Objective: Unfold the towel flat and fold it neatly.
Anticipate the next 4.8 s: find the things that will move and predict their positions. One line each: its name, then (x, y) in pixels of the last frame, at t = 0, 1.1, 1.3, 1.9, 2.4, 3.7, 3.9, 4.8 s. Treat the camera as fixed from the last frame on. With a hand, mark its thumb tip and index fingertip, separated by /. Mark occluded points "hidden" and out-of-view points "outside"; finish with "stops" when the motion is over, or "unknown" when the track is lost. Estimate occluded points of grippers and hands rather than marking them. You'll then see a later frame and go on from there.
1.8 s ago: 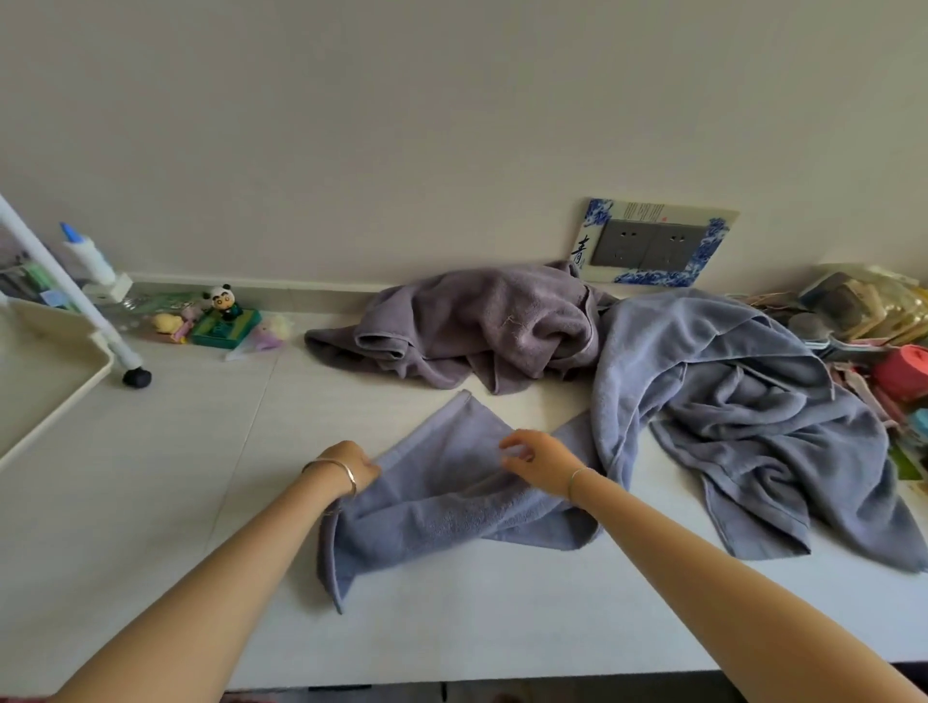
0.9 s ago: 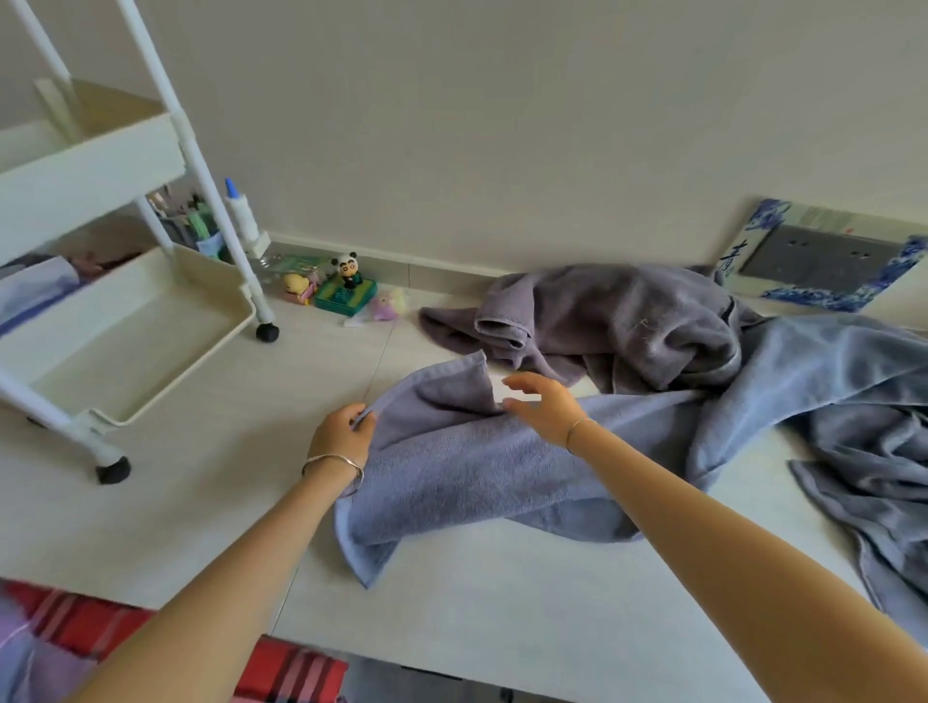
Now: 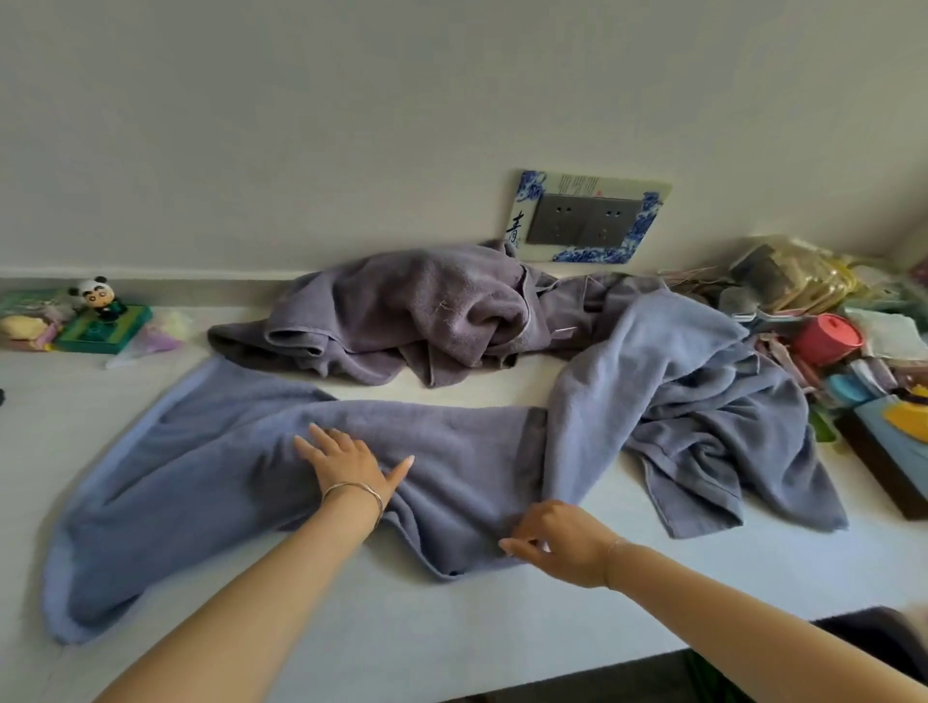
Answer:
blue-gray towel: (442, 471) (515, 498) (542, 489) (520, 516) (523, 509) (560, 517) (582, 538) (753, 474)
left hand: (408, 454)/(347, 436) (575, 383)/(568, 402) (603, 399)/(595, 420) (577, 432)/(571, 443) (630, 461)/(608, 446) (619, 336)/(588, 348) (740, 306)/(697, 363) (839, 337)/(806, 349)
right hand: (503, 531)/(524, 547) (605, 429)/(612, 416) (633, 434)/(643, 428) (662, 502)/(662, 484) (633, 481)/(607, 418) (694, 384)/(760, 379) (687, 384)/(712, 377) outside

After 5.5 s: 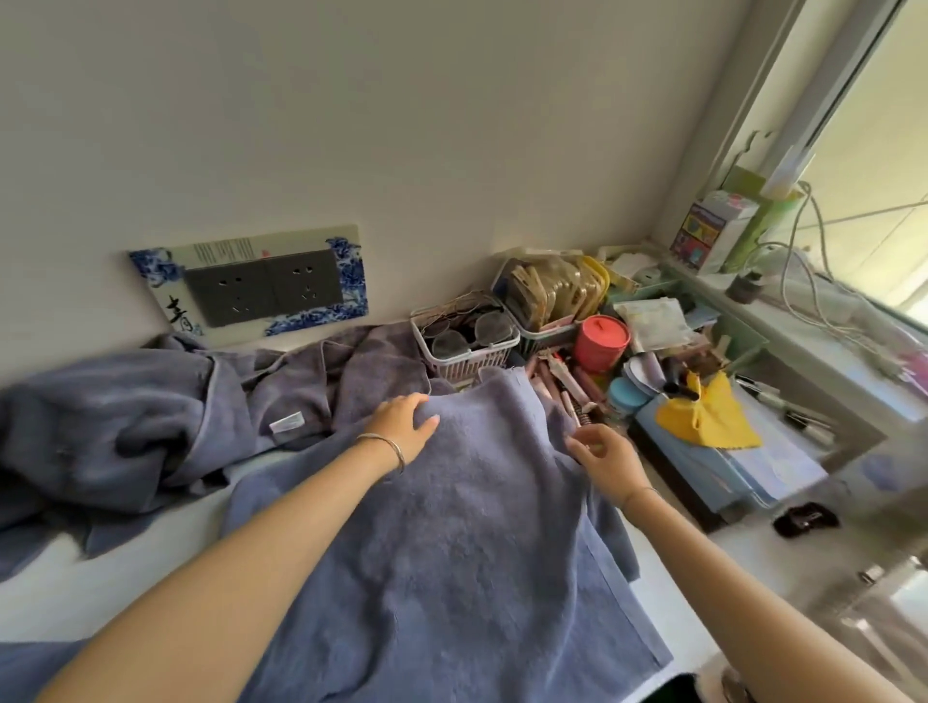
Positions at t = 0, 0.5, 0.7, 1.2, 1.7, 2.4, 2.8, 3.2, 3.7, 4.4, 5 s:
blue-gray towel: (435, 558) (449, 552) (440, 538) (357, 604) (229, 674) (109, 690) (91, 665) outside outside outside outside
left hand: (434, 414)/(423, 398) (449, 374)/(443, 378) (457, 349)/(457, 342) (318, 528)/(306, 501) (60, 601)/(67, 590) outside outside outside outside outside outside
right hand: (565, 443)/(569, 442) (603, 447)/(606, 455) (621, 416)/(623, 421) (426, 519)/(422, 491) (180, 551)/(188, 540) (137, 511)/(123, 490) outside outside outside outside outside

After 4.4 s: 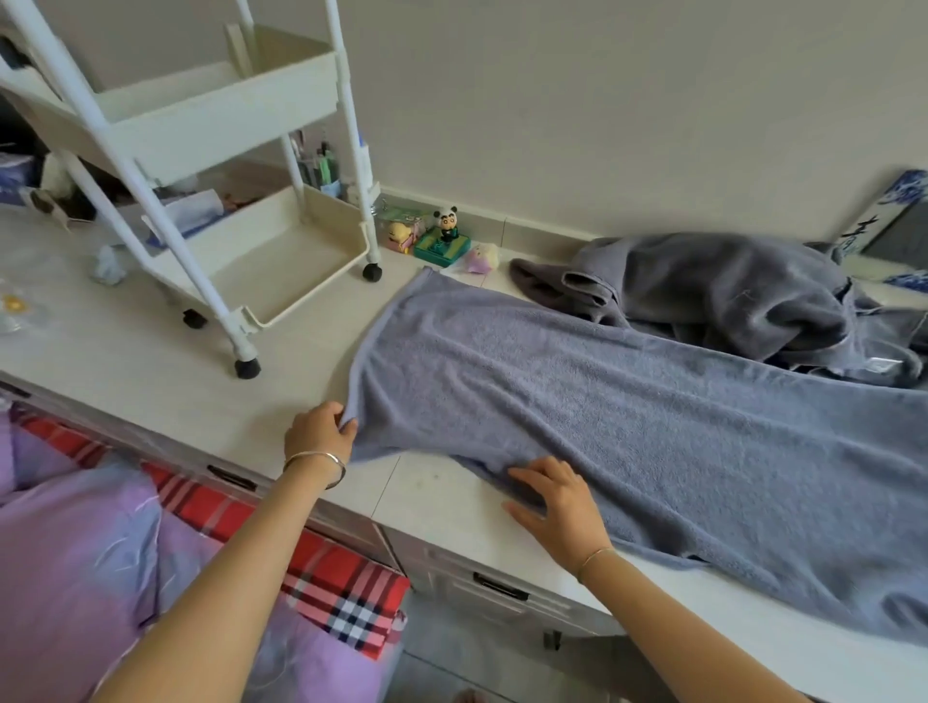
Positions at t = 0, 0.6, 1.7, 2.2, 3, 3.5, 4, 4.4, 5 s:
blue-gray towel: (638, 442) (661, 454) (682, 457) (702, 470) (792, 497) (866, 516) (853, 513) (893, 511) (752, 481)
left hand: (352, 418)/(342, 429) (465, 413)/(458, 374) (735, 539)/(714, 495) (742, 544)/(718, 495) outside/(898, 506) outside outside outside (913, 487)/(876, 440)
right hand: (503, 503)/(509, 476) (539, 489)/(527, 487) outside/(913, 613) outside outside outside outside outside outside

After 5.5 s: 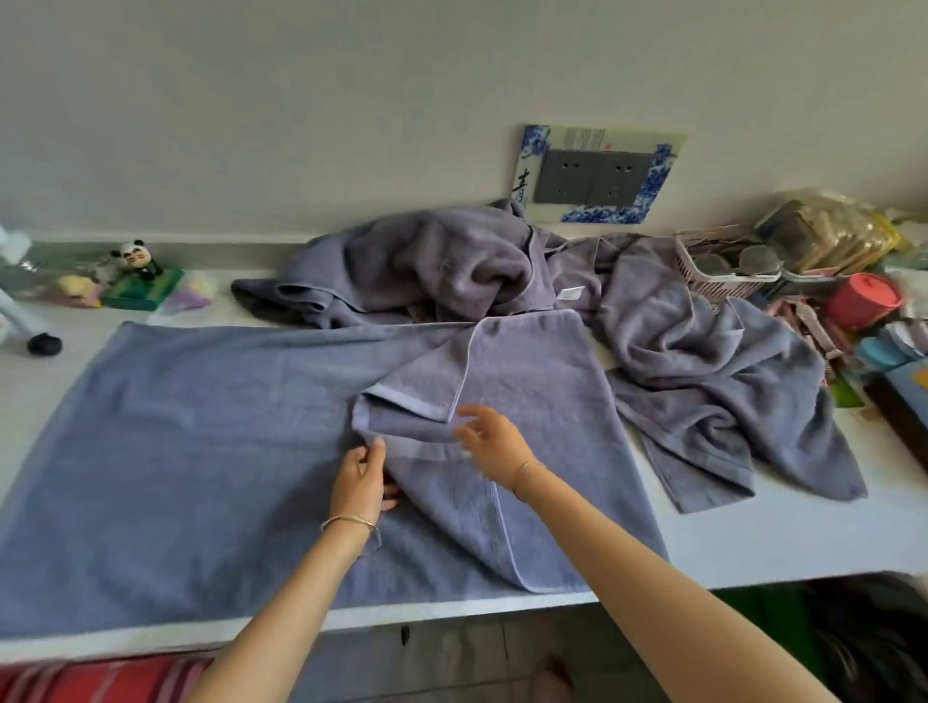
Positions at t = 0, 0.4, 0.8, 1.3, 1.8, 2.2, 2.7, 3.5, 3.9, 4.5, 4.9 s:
blue-gray towel: (392, 464) (368, 462) (363, 461) (380, 482) (378, 485) (389, 502) (170, 482) (233, 471) (250, 488) (203, 503) (239, 490)
left hand: (379, 437)/(384, 449) (365, 465)/(369, 447) (376, 472)/(367, 465) (408, 502)/(394, 483) (431, 489)/(443, 493) (379, 412)/(408, 421) outside/(20, 442) (79, 564)/(67, 577) (60, 584)/(47, 595) outside (136, 541)/(151, 493)
right hand: (460, 428)/(455, 416) (447, 471)/(450, 465) (515, 470)/(516, 437) (527, 471)/(536, 443) (478, 399)/(474, 402) (424, 268)/(418, 268) (111, 251)/(101, 259) (148, 409)/(152, 393) (147, 500)/(144, 484) (140, 526)/(148, 485) (170, 530)/(181, 492)

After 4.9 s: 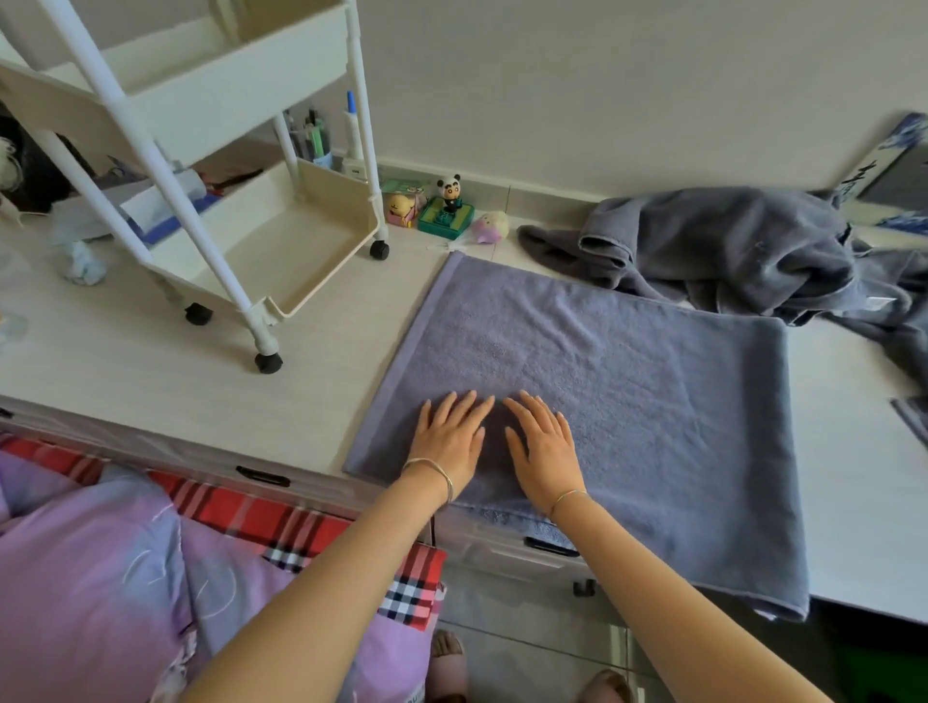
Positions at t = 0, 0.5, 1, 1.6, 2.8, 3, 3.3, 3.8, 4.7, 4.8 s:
blue-gray towel: (594, 406) (594, 406) (586, 408) (583, 402) (561, 396) (575, 392) (589, 402) (571, 415) (605, 410) (598, 411)
left hand: (478, 425)/(485, 390) (537, 454)/(538, 416) (541, 468)/(550, 429) (594, 467)/(593, 423) (708, 410)/(701, 374) (707, 406)/(691, 384) (722, 405)/(700, 385) (737, 371)/(721, 336) (759, 381)/(745, 360) (767, 415)/(748, 395)
right hand: (509, 424)/(508, 396) (604, 527)/(607, 508) (596, 540)/(595, 543) (702, 499)/(707, 458) (729, 434)/(738, 433) (766, 431)/(783, 434) (825, 436)/(818, 419) (761, 348)/(767, 337) (800, 408)/(802, 424) (783, 452)/(797, 467)

